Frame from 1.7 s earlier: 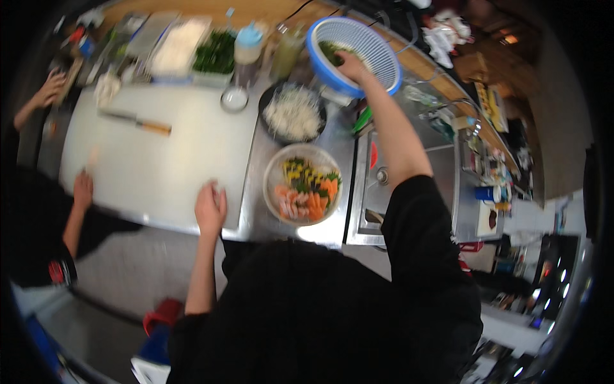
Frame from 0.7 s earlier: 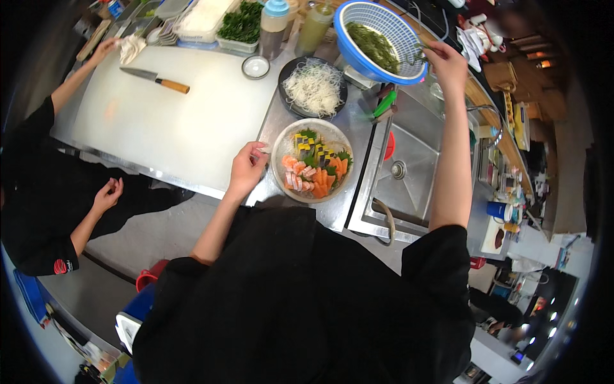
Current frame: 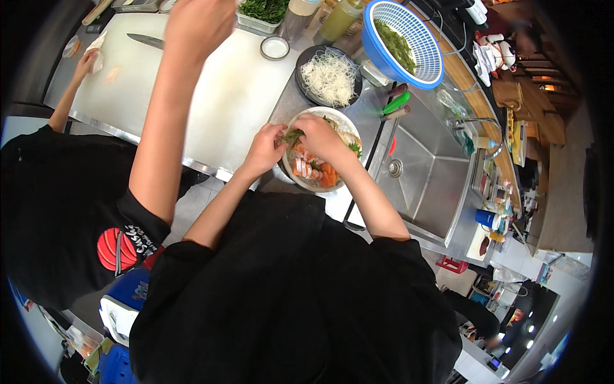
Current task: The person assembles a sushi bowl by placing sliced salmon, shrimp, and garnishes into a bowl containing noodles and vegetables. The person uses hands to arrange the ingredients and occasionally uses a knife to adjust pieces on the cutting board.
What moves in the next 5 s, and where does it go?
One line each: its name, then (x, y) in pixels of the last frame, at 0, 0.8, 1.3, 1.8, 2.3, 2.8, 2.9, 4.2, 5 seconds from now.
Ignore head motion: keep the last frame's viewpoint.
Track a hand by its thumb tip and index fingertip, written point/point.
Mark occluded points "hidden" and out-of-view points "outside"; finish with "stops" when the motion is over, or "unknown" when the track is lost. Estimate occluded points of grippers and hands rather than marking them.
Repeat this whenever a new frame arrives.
small metal tray of edible flowers: hidden hidden hidden hidden outside outside outside (258, 92) (274, 96)
folded white paper towel: hidden hidden hidden hidden hidden outside outside (258, 96) (275, 96)
left hand: (284, 144)/(286, 128) (281, 146)/(279, 130) (287, 121)/(283, 113) (276, 125)/(278, 117) (257, 140)/(249, 131) (149, 18)/(146, 16) (139, 12)/(136, 9) (231, 120)/(239, 113) (240, 164)/(240, 152)
right hand: (303, 136)/(297, 131) (298, 130)/(292, 129) (347, 119)/(348, 114) (374, 167)/(375, 163) (365, 162)/(368, 156) (381, 204)/(388, 198) (376, 225)/(383, 213) (364, 154)/(367, 146) (289, 88)/(286, 88)

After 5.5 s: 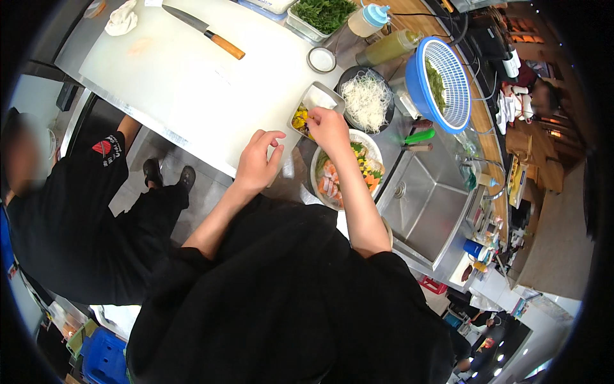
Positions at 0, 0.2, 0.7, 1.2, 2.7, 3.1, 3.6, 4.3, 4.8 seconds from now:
yellow edible flower: hidden (312, 111) (329, 118) (339, 133) (335, 156) (337, 150) (339, 143) (344, 151) (319, 170)
left hand: (279, 147)/(283, 135) (275, 143)/(280, 133) (315, 124)/(319, 113) (330, 137)/(328, 135) (266, 197)/(260, 199) (257, 214)/(255, 199) (286, 190)/(285, 173) (289, 198)/(286, 181) (290, 191)/(291, 176)
right hand: (312, 119)/(311, 116) (314, 113)/(314, 111) (335, 119)/(331, 115) (342, 133)/(338, 131) (337, 156)/(338, 153) (354, 130)/(353, 131) (343, 139)/(342, 136) (346, 149)/(346, 148) (325, 166)/(325, 167)

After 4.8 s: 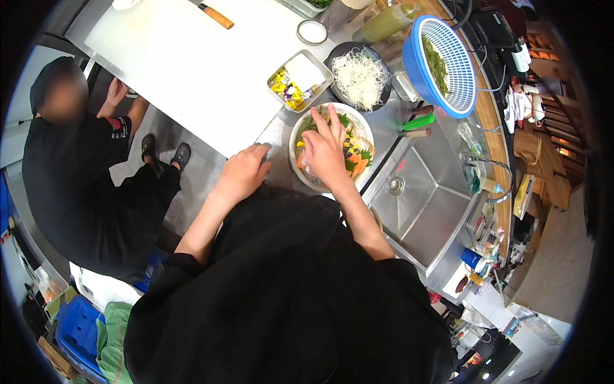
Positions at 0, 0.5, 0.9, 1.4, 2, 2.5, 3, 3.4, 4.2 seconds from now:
yellow edible flower: hidden hidden hidden hidden (307, 82) (313, 76) (320, 83) (313, 81) (363, 168)
left hand: (266, 164)/(269, 148) (286, 149)/(285, 139) (293, 162)/(291, 158) (277, 161)/(279, 155) (275, 153)/(276, 146) (307, 85)/(304, 76) (303, 85)/(308, 79) (276, 78)/(283, 70) (279, 164)/(282, 154)
right hand: (308, 141)/(308, 142) (306, 147)/(309, 148) (311, 143)/(312, 142) (298, 87)/(295, 84) (306, 84)/(306, 82) (316, 85)/(318, 82) (328, 78)/(326, 68) (314, 85)/(314, 76) (355, 170)/(364, 160)

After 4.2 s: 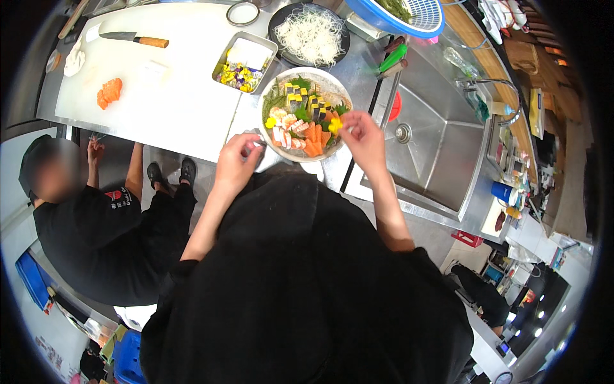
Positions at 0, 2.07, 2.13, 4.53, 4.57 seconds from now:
round bowl of sashimi: (305, 114) (396, 158) (411, 161) (532, 89) (532, 89)
yellow edible flower: (335, 125) (388, 182) (388, 182) hidden hidden
left hand: (257, 149)/(257, 138) (331, 175)/(329, 150) (355, 176)/(354, 152) (407, 175)/(400, 158) (405, 175)/(399, 158)
right hand: (337, 130)/(342, 116) (388, 183)/(384, 161) (402, 187)/(399, 164) (421, 111)/(420, 105) (422, 108)/(422, 102)

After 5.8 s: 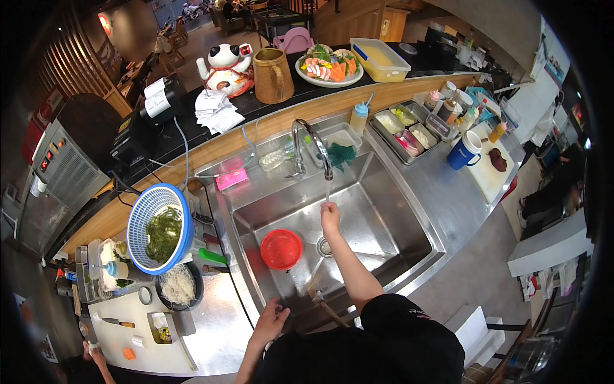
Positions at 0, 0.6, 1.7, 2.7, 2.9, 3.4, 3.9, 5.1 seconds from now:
white paper order ticket: (138, 341) (138, 341) (138, 341) (138, 341) (138, 341) (138, 341) (136, 350) (151, 321)
left hand: (289, 310)/(278, 299) (325, 188)/(328, 186) (319, 279)/(313, 270) outside (297, 379)/(295, 379) (217, 378)/(218, 377) outside outside
right hand: (321, 204)/(319, 206) (379, 281)/(385, 272) (378, 275)/(385, 265) (322, 282)/(324, 274) (293, 295)/(293, 289) (148, 338)/(148, 334) (140, 332)/(142, 335) (155, 303)/(147, 296)

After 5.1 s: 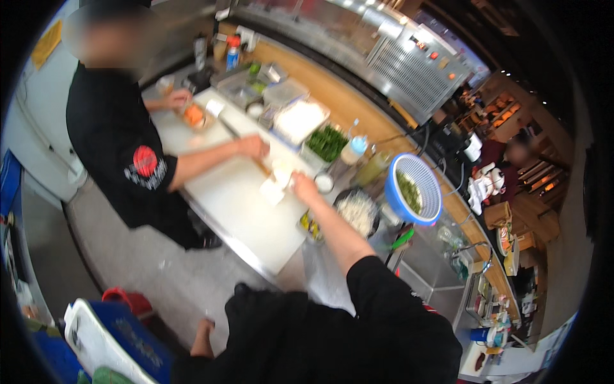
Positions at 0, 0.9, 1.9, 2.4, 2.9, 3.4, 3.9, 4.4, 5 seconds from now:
white paper order ticket: hidden (389, 29) (389, 29) (389, 29) (393, 33) (456, 157) (490, 195) (483, 188) (483, 188)
left hand: (217, 322)/(214, 321) (220, 300)/(215, 298) (243, 312)/(246, 316) (243, 294)/(242, 298) (231, 249)/(229, 254) (237, 253)/(232, 255) (274, 276)/(267, 276) (259, 322)/(251, 321) (261, 318)/(257, 313)
right hand: (292, 187)/(292, 174) (360, 286)/(367, 281) (353, 289)/(359, 284) (413, 140)/(413, 139) (398, 36)/(399, 38) (449, 172)/(454, 159) (481, 195)/(491, 193) (476, 192)/(485, 190) (375, 311)/(375, 310)

